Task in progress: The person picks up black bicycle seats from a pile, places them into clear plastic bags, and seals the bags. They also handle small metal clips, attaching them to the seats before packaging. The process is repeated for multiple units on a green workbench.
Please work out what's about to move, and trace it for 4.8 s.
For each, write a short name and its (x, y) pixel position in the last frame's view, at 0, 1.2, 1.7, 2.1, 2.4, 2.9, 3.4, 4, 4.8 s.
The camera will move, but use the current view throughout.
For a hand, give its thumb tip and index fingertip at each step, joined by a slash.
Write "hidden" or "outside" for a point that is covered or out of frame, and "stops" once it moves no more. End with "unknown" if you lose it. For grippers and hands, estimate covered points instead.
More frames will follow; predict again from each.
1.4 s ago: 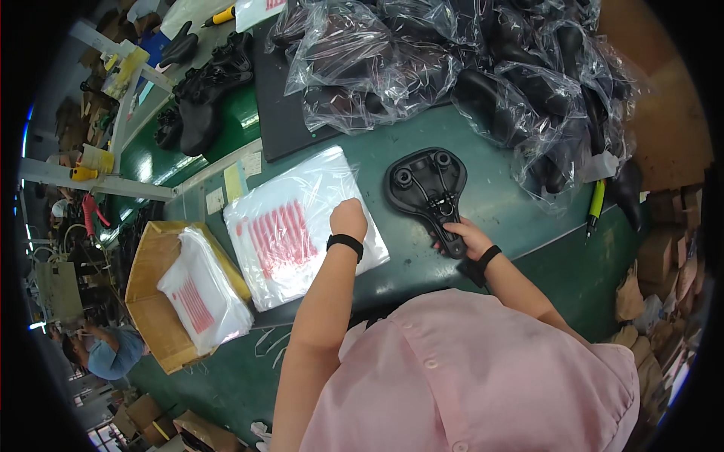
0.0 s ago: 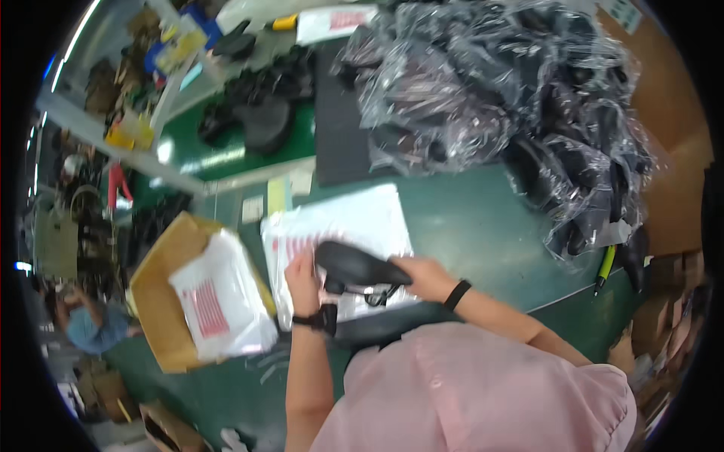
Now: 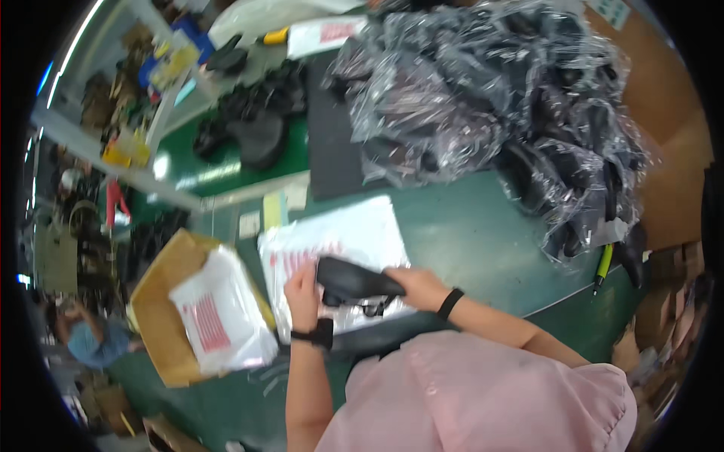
black bicycle seat: (258, 138) (276, 136) (284, 161) (450, 246) (474, 259) (471, 266) (472, 264) (357, 236) (343, 283)
clear plastic bag: hidden (340, 266) (340, 266) (340, 266) (340, 266) (340, 266) (339, 270) (322, 284) (342, 276)
left hand: (310, 270)/(319, 271) (268, 149)/(277, 162) (293, 202)/(273, 181) (388, 263)/(364, 234) (402, 265)/(382, 242) (400, 269)/(391, 247) (365, 262)/(361, 258) (366, 266)/(365, 267) (304, 280)/(304, 270)
right hand: (400, 291)/(388, 276) (447, 144)/(444, 137) (413, 228)/(392, 235) (470, 256)/(440, 263) (483, 273)/(463, 274) (471, 297)/(463, 290) (476, 294)/(468, 286) (381, 264)/(372, 255) (382, 294)/(370, 274)

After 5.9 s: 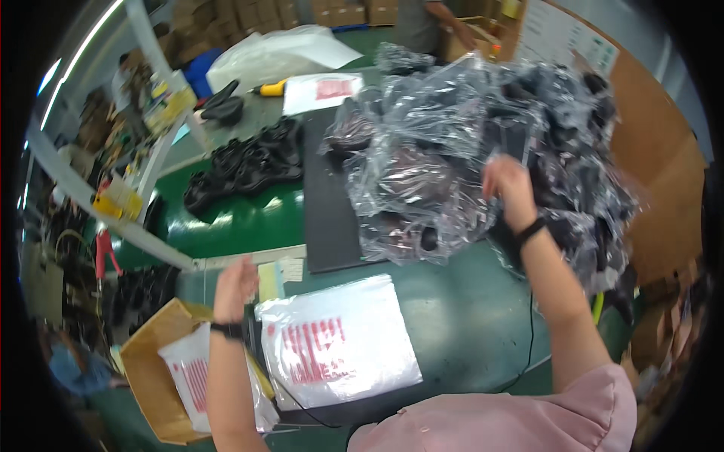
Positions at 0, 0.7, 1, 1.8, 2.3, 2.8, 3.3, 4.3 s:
black bicycle seat: (258, 172) (261, 176) (260, 153) (427, 273) (458, 327) (455, 319) (451, 323) (370, 306)
left hand: (241, 259)/(251, 256) (285, 167)/(293, 175) (257, 159)/(268, 160) (465, 376)/(448, 327) (379, 321)/(357, 306) (389, 331)/(380, 323) (391, 337)/(381, 329) (281, 364)/(284, 360)
right hand: (495, 173)/(491, 168) (417, 281)/(421, 292) (416, 279)/(420, 291) (457, 304)/(422, 316) (481, 364)/(485, 323) (463, 361)/(479, 323) (459, 352)/(452, 346) (388, 337)/(387, 312)

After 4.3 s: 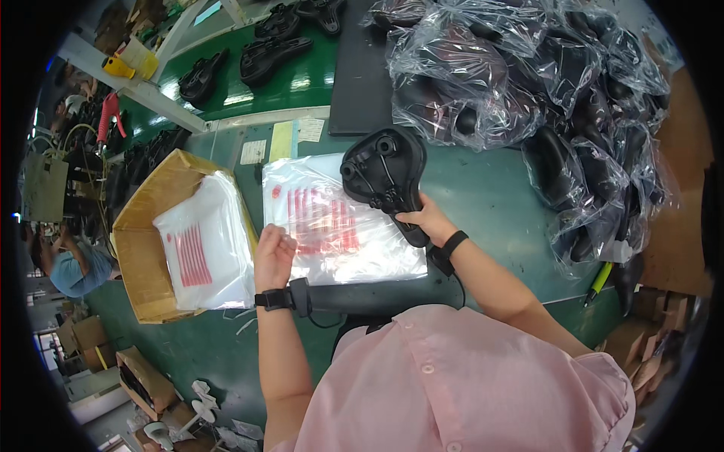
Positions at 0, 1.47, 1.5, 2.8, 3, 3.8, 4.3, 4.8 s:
black bicycle seat: (386, 179) (471, 136) (471, 125) hidden hidden hidden hidden hidden
black bicycle seat: (269, 60) (269, 60) (269, 60) (299, 55) (314, 61) (471, 161) (487, 230) (490, 223)
clear plastic bag: (334, 226) (453, 136) (454, 126) hidden hidden hidden hidden hidden
left hand: (278, 230)/(282, 227) (412, 219)/(413, 191) (404, 225)/(405, 196) (294, 64)/(288, 63) (289, 72)/(287, 77) (481, 288)/(516, 248) (434, 193)/(435, 169) (387, 234)/(370, 219)
right hand: (398, 217)/(401, 192) (484, 195)/(483, 170) (493, 186)/(490, 161) (428, 171)/(428, 182) (429, 167)/(428, 179) (485, 236)/(462, 210) (516, 266)/(481, 271) (485, 269)/(519, 232)

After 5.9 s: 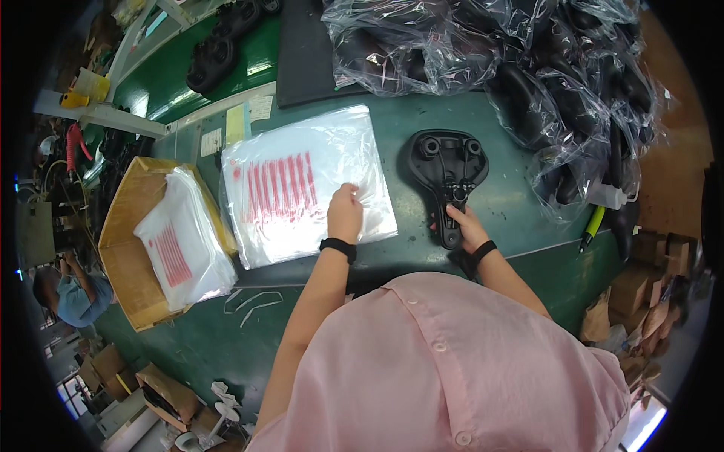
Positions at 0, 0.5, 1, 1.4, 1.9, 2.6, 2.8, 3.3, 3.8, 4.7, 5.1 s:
black bicycle seat: (447, 175) (397, 158) (368, 144) (349, 173) (341, 179) (514, 44) hidden hidden hidden hidden hidden
black bicycle seat: (210, 63) (210, 63) (210, 63) (210, 63) (210, 63) (210, 63) (210, 63) (210, 63) (239, 62) (391, 249) (433, 181)
clear plastic bag: (308, 186) (308, 188) (298, 215) (317, 222) (338, 164) (517, 67) hidden hidden hidden hidden hidden
left hand: (353, 200)/(353, 189) (344, 201)/(341, 199) (243, 219)/(243, 215) (291, 194)/(299, 191) (369, 230)/(373, 219) (543, 261)/(555, 247) (423, 196)/(429, 182) (173, 49)/(177, 55) (240, 62)/(231, 72) (363, 221)/(365, 221) (354, 176)/(358, 145)
right hand: (448, 205)/(443, 206) (414, 206)/(400, 196) (381, 183)/(383, 165) (390, 211)/(389, 170) (384, 215)/(383, 194) (526, 94)/(536, 79) unknown

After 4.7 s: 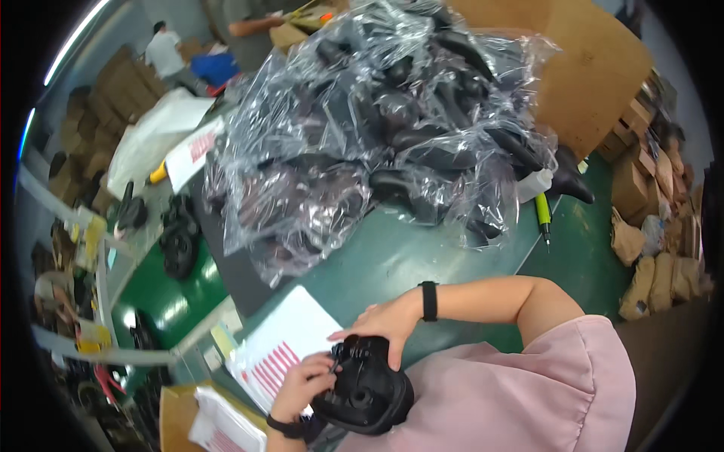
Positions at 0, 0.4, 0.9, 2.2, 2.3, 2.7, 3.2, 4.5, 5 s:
black bicycle seat: (362, 386) (362, 328) (363, 316) (380, 306) (379, 307) (369, 311) (298, 331) (299, 331) (288, 360)
clear plastic bag: (283, 353) (283, 353) (283, 353) (300, 360) (300, 361) (299, 364) (293, 376) (297, 379) (278, 372)
left hand: (332, 380)/(335, 378) (301, 364)/(294, 343) (318, 335)/(297, 317) (339, 340)/(336, 346) (331, 342)/(330, 353) (308, 355)/(309, 359) (313, 367)/(309, 375) (273, 379)/(278, 378) (303, 393)/(300, 382)
right hand: (400, 373)/(333, 337) (415, 326)/(393, 356) (403, 317)/(393, 326) (408, 321)/(403, 313) (407, 323)/(399, 319) (399, 334)/(387, 322) (324, 350)/(318, 334) (347, 359)/(328, 333) (337, 372)/(325, 359)

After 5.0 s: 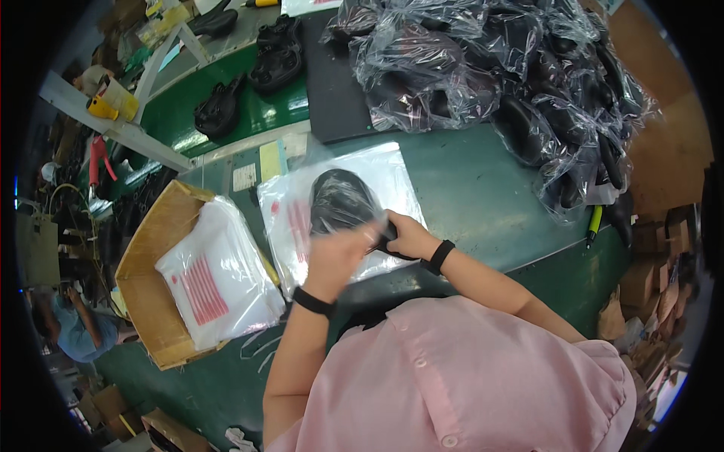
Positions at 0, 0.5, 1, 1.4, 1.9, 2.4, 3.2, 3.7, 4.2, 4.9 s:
black bicycle seat: (345, 207) (407, 162) (580, 35) hidden hidden hidden hidden hidden hidden hidden
black bicycle seat: (217, 111) (217, 111) (217, 111) (217, 111) (217, 111) (217, 111) (217, 111) (217, 111) (250, 109) (400, 216)
clear plastic bag: (339, 209) (435, 163) (579, 48) hidden hidden hidden hidden hidden hidden hidden
black seat in clear bag: hidden hidden (643, 88) (620, 82) (640, 87) (631, 148) hidden hidden hidden hidden
left hand: (371, 239)/(375, 224) (506, 268)/(524, 252) (498, 259)/(500, 250) (462, 265)/(461, 257) (484, 249)/(483, 239) (563, 195)/(549, 134) (344, 287)/(319, 261) (236, 95)/(235, 102) (237, 115)/(229, 119) (360, 226)/(366, 221)
right hand: (387, 243)/(382, 225) (412, 212)/(427, 188) (582, 78)/(586, 59) (616, 73)/(622, 70) (658, 52)/(655, 52) (638, 84)/(638, 97) (594, 48)/(591, 47) (435, 152)/(436, 159) (432, 176)/(437, 190) (453, 199)/(427, 140)

